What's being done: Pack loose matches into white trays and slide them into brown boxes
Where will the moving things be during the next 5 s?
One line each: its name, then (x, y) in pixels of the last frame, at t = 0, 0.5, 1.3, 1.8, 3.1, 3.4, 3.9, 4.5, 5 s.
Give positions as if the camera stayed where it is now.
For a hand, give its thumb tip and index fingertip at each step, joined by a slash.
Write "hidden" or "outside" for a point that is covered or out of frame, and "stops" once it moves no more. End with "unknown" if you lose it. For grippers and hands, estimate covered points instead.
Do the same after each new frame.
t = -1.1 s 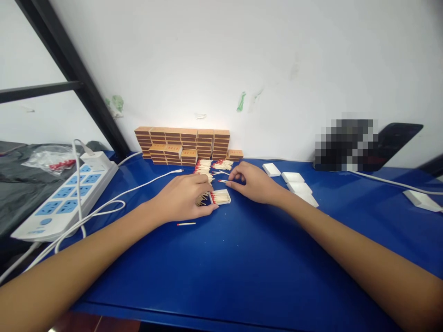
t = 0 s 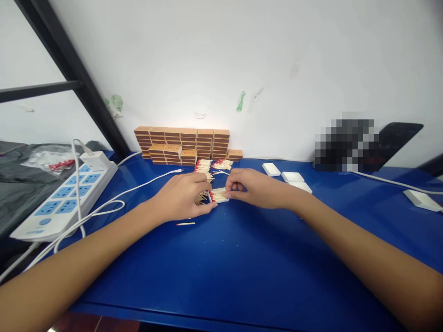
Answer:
white tray of red-tipped matches: (219, 196) (223, 199) (228, 206) (230, 207) (231, 209) (231, 210) stops
left hand: (215, 204)/(208, 195) (219, 209)/(214, 198) (226, 216)/(222, 203) (226, 218)/(223, 203) (227, 220)/(224, 205) stops
right hand: (228, 195)/(230, 195) (232, 192)/(235, 195) (244, 210)/(235, 209) (243, 213)/(235, 213) (244, 214)/(229, 208) (243, 214)/(230, 208) (241, 217)/(228, 210) (241, 216)/(228, 208) (297, 171)/(300, 172)

